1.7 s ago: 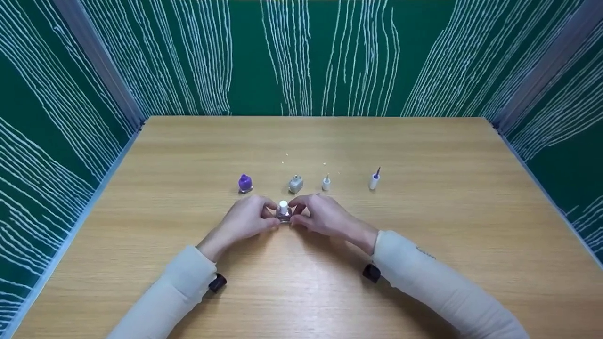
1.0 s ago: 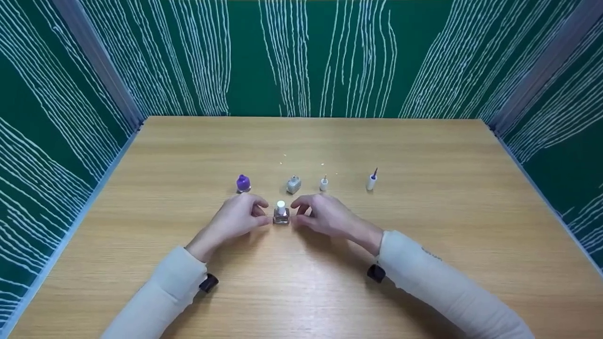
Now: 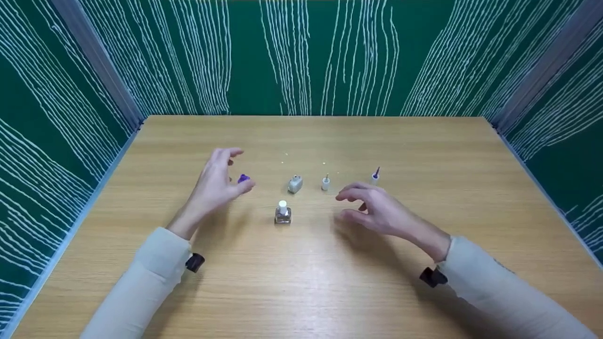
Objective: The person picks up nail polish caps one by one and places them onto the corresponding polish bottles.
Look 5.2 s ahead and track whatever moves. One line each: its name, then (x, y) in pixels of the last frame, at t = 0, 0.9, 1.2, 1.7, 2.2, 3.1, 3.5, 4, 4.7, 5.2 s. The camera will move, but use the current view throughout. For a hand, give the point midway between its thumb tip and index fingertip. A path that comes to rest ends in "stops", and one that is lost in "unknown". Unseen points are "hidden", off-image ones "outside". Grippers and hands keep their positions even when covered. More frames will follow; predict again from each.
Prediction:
purple nail polish bottle: (244, 182) (244, 182) (244, 182) (246, 183) (247, 185) (246, 186) (248, 186) (250, 192) (259, 199) (259, 200)
left hand: (261, 166) (257, 175) (259, 177) (263, 182) (263, 188) (263, 189) (265, 189) (269, 195) (276, 202) (276, 204)
right hand: (351, 206) (373, 206) (375, 205) (377, 208) (376, 208) (378, 210) (375, 211) (377, 207) (391, 200) (398, 187)

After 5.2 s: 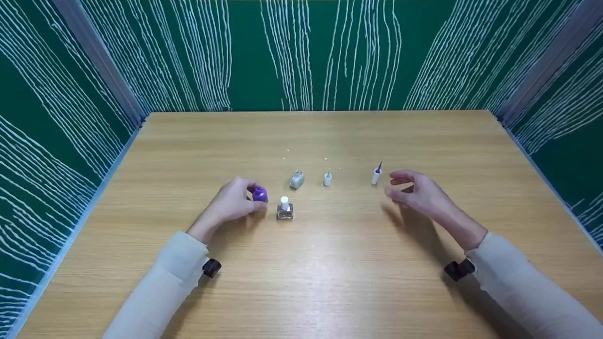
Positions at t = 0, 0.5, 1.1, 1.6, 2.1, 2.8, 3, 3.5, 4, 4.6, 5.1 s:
purple nail polish bottle: (260, 196) (259, 201) (256, 208) (256, 212) (262, 216) (265, 217) (265, 218) (270, 222) (276, 229) (296, 236) (318, 228)
white polish cap with purple brush: (376, 176) (376, 176) (376, 176) (376, 176) (375, 178) (375, 179) (374, 179) (371, 181) (368, 184) (365, 188) (365, 190)
left hand: (277, 200) (278, 205) (275, 212) (276, 215) (281, 220) (284, 222) (284, 223) (289, 228) (295, 234) (313, 241) (334, 232)
right hand: (400, 182) (397, 174) (389, 173) (385, 174) (384, 177) (382, 180) (382, 180) (379, 182) (377, 184) (372, 192) (373, 194)

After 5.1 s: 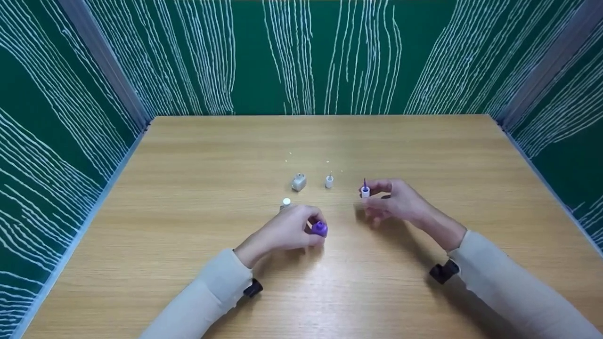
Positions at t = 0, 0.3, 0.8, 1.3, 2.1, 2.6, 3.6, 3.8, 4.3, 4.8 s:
purple nail polish bottle: (319, 230) (328, 224) (335, 221) (336, 219) (336, 218) (334, 219) stops
white polish cap with purple brush: (366, 192) (367, 195) (370, 202) (368, 205) (369, 211) (367, 213) (369, 202) (373, 201) (376, 196) (373, 205)
left hand: (336, 233) (345, 227) (352, 223) (353, 222) (353, 221) (352, 221) (350, 222) stops
right hand: (374, 196) (377, 199) (378, 205) (378, 209) (380, 215) (377, 216) (378, 203) (381, 202) (384, 197) (382, 204)

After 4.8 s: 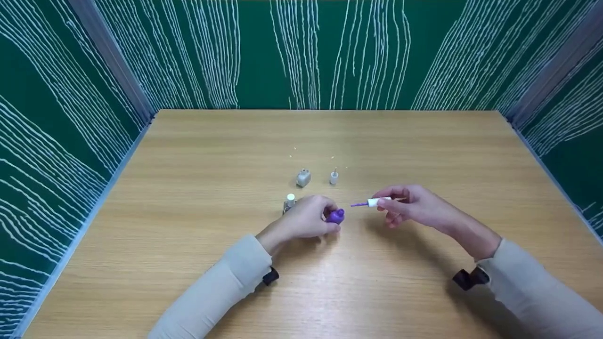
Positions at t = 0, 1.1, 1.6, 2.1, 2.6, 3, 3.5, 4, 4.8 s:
white polish cap with purple brush: (378, 202) (370, 198) (369, 200) (369, 201) (367, 202) (365, 203) (363, 205) (362, 206) (357, 207)
right hand: (387, 201) (382, 198) (382, 199) (380, 200) (379, 202) (376, 203) (375, 205) (373, 206) (369, 207)

